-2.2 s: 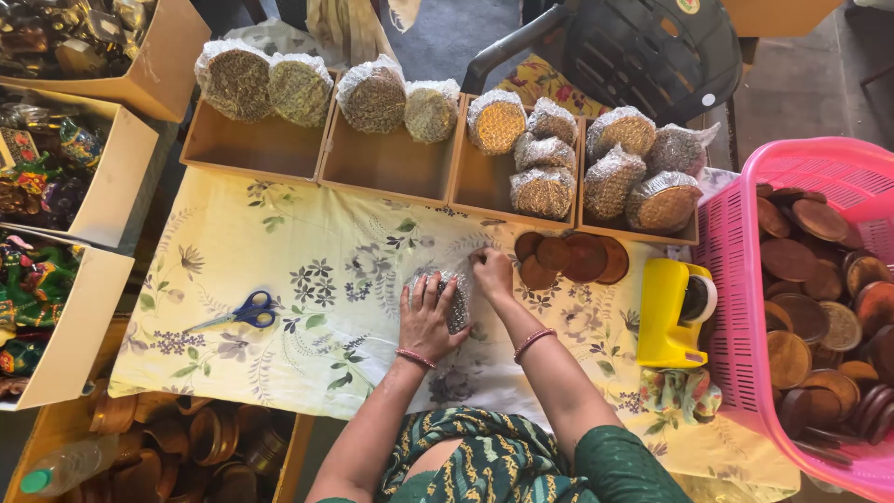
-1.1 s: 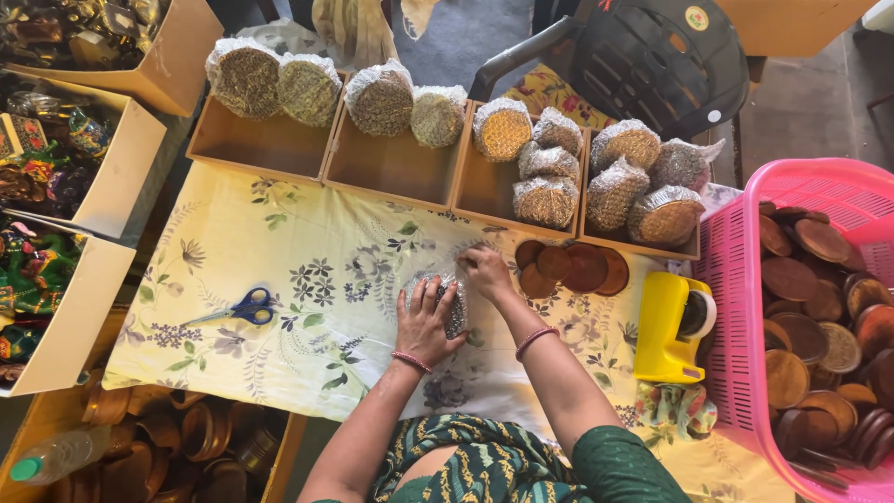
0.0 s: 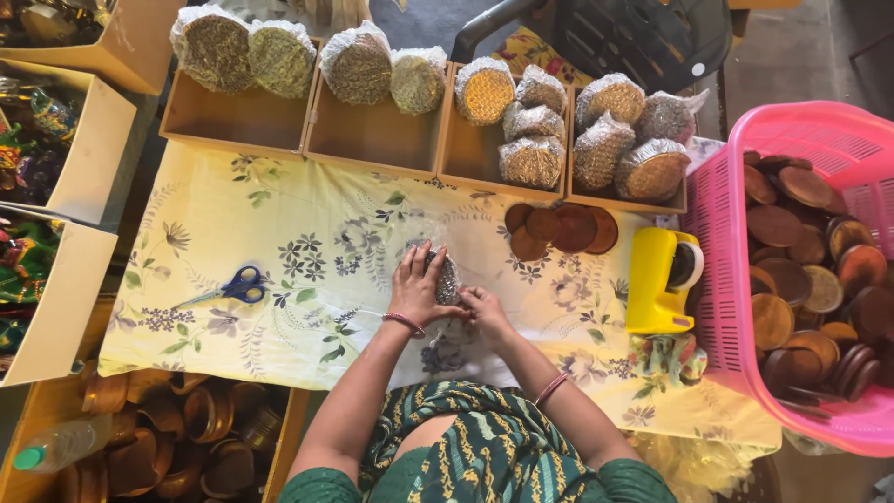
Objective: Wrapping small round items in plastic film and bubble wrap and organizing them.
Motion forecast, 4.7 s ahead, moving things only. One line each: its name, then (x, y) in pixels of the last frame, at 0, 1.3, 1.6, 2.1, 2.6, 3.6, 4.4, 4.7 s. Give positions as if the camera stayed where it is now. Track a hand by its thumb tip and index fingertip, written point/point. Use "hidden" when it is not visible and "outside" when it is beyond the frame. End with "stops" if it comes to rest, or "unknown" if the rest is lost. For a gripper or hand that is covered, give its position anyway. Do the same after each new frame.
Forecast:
bubble-wrapped stack of wooden coasters: (436, 275) (436, 287) (434, 288) (458, 306) (474, 279) stops
left hand: (464, 316)/(441, 246) (444, 308)/(428, 254) (436, 323)/(418, 252) (455, 338)/(441, 263) (467, 268)/(441, 256) (477, 316)/(477, 285) (468, 312)/(472, 292) (452, 299)/(447, 291)
right hand: (464, 290)/(460, 292) (427, 328)/(434, 256) (435, 324)/(438, 253) (457, 336)/(480, 279) (484, 283)/(509, 271) (521, 269)/(516, 266) (472, 304)/(475, 295) (482, 296)/(490, 297)

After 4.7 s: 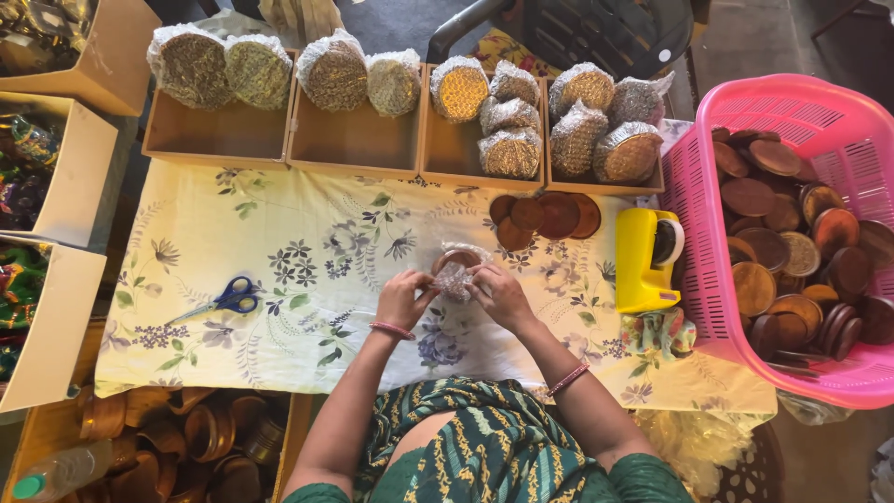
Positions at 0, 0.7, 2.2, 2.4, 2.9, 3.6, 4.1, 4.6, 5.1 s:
left hand: (439, 292)/(433, 285) (452, 285)/(462, 277) (461, 288)/(454, 265) (459, 279)/(454, 266) (462, 284)/(457, 259) (462, 282)/(459, 260) (457, 276)/(451, 263) (469, 297)/(464, 283) (468, 296)/(462, 279)
right hand: (468, 286)/(476, 286) (501, 295)/(504, 289) (462, 274)/(456, 267) (485, 253)/(481, 243) (495, 260)/(493, 260) (470, 280)/(471, 277) (470, 290)/(469, 270) (466, 245)/(483, 216) (473, 272)/(472, 267)

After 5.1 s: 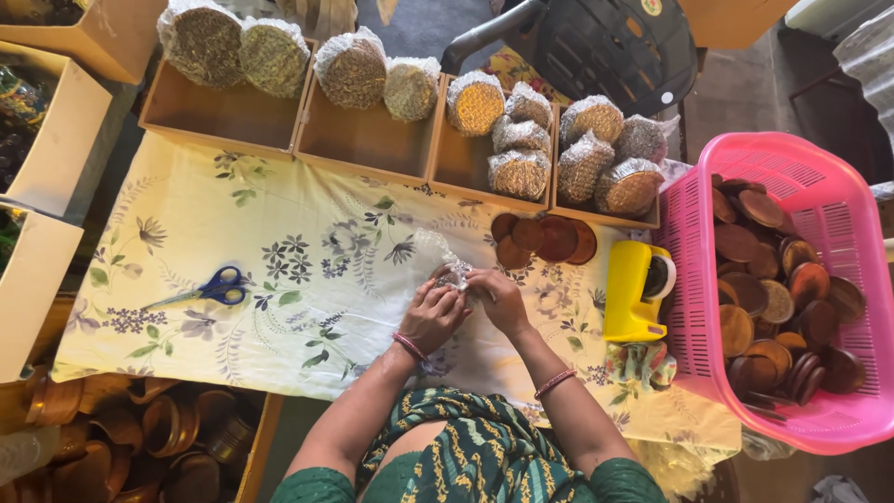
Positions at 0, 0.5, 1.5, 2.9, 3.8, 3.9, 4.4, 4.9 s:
left hand: (467, 310)/(463, 293) (462, 311)/(461, 294) (428, 297)/(425, 297) (466, 301)/(458, 293) (456, 302)/(455, 290) (456, 302)/(455, 290) (457, 293)/(459, 284) (466, 295)/(465, 291)
right hand: (473, 287)/(472, 282) (469, 283)/(465, 275) (448, 321)/(462, 291) (445, 253)/(467, 230) (463, 295)/(458, 282) (464, 297)/(460, 287) (472, 309)/(463, 299) (670, 332)/(669, 327)

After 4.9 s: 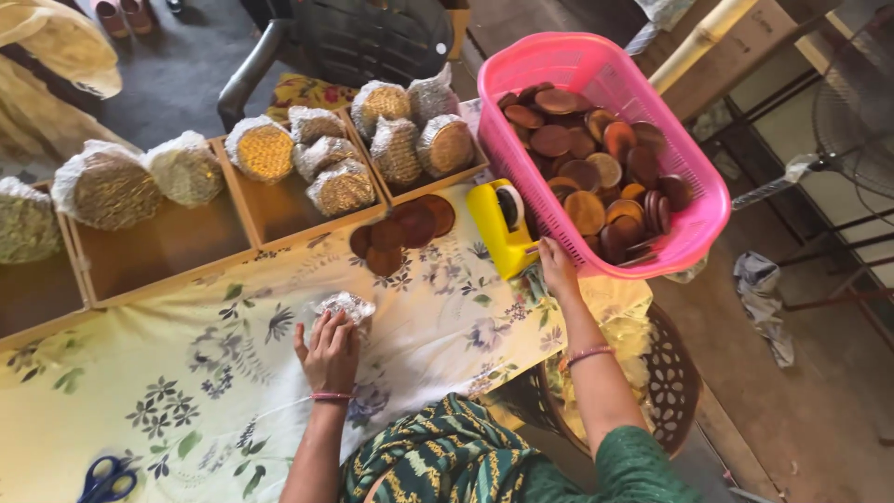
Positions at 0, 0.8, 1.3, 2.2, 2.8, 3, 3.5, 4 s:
left hand: (351, 327)/(349, 324) (366, 338)/(349, 320) (359, 341)/(346, 322) (356, 341)/(342, 338) (323, 343)/(287, 343) (329, 333)/(284, 336) (358, 339)/(325, 299) (358, 337)/(353, 325)
right hand: (541, 242)/(541, 238) (534, 259)/(531, 261) (464, 285)/(462, 284) (345, 318)/(357, 294) (372, 318)/(384, 288) (359, 293)/(358, 279) (381, 310)/(384, 294) (370, 317)/(370, 305)

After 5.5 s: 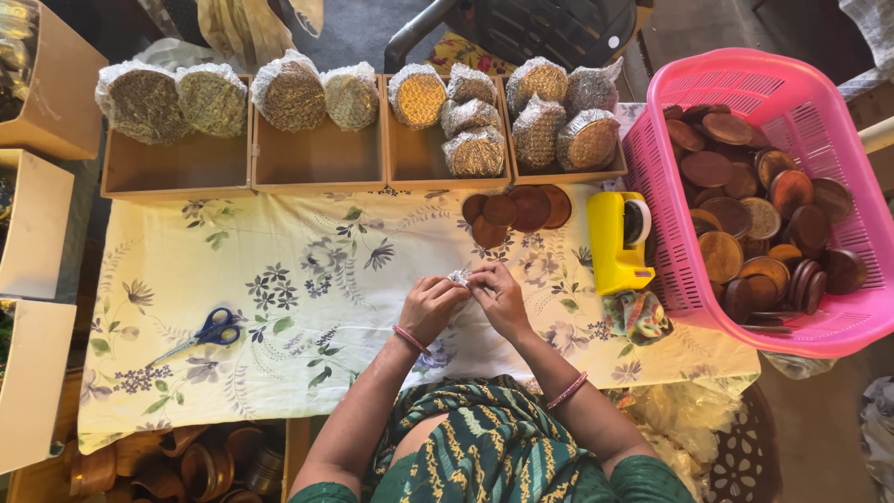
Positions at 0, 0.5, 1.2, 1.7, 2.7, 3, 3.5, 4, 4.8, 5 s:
bubble-wrapped stack of wooden coasters: (457, 288) (455, 288) (450, 288) (450, 282) (466, 282) (464, 284) (462, 266) (474, 265) (469, 265) (476, 267)
left hand: (461, 300)/(465, 293) (465, 309)/(465, 295) (452, 308)/(467, 297) (456, 297)/(465, 288) (466, 297)/(465, 264) (464, 298)/(468, 280) (464, 283)/(464, 271) (474, 280)/(473, 267) stops
right hand: (472, 286)/(471, 279) (470, 292)/(468, 277) (458, 281)/(467, 273) (468, 276)/(469, 272) (474, 316)/(471, 306) (470, 321)/(470, 310) (607, 259)/(629, 253) (645, 251)/(643, 251) (637, 273)/(640, 275) (541, 278)/(539, 276)

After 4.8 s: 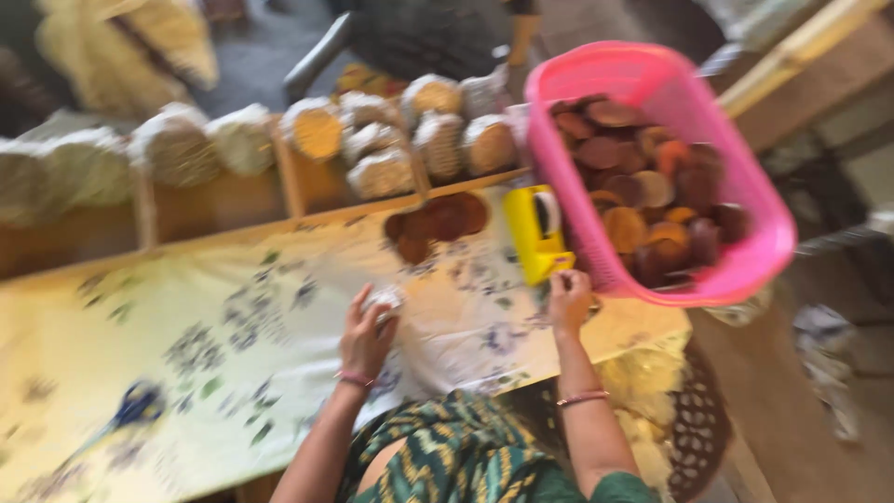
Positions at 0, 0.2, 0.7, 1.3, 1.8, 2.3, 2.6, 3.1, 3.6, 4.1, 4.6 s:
bubble-wrapped stack of wooden coasters: (383, 305) (389, 306) (394, 309) (392, 311) (390, 310) (392, 307) (385, 310) (399, 317) (397, 327) (356, 231) (353, 173)
crumpled multicoloured cloth: (564, 304) (564, 304) (564, 304) (564, 304) (564, 304) (564, 304) (564, 304) (564, 304) (564, 304) (394, 315) (130, 291)
left hand: (395, 319)/(387, 311) (397, 320)/(390, 312) (397, 328)/(393, 318) (396, 328)/(393, 309) (399, 333)/(380, 293) (394, 319)/(379, 288) (393, 323)/(366, 291) (407, 355)/(401, 324) (382, 323)/(364, 313) (357, 337)/(335, 311) (228, 289)/(178, 274)
right hand: (557, 273)/(560, 274) (464, 299)/(462, 297) (405, 309)/(417, 282) (403, 318)/(414, 290) (389, 316)/(412, 291) (392, 324)/(411, 297) (402, 337)/(409, 314) (414, 304)/(425, 292) (408, 312)/(411, 301) (374, 227)/(372, 200) (358, 159)/(353, 138)

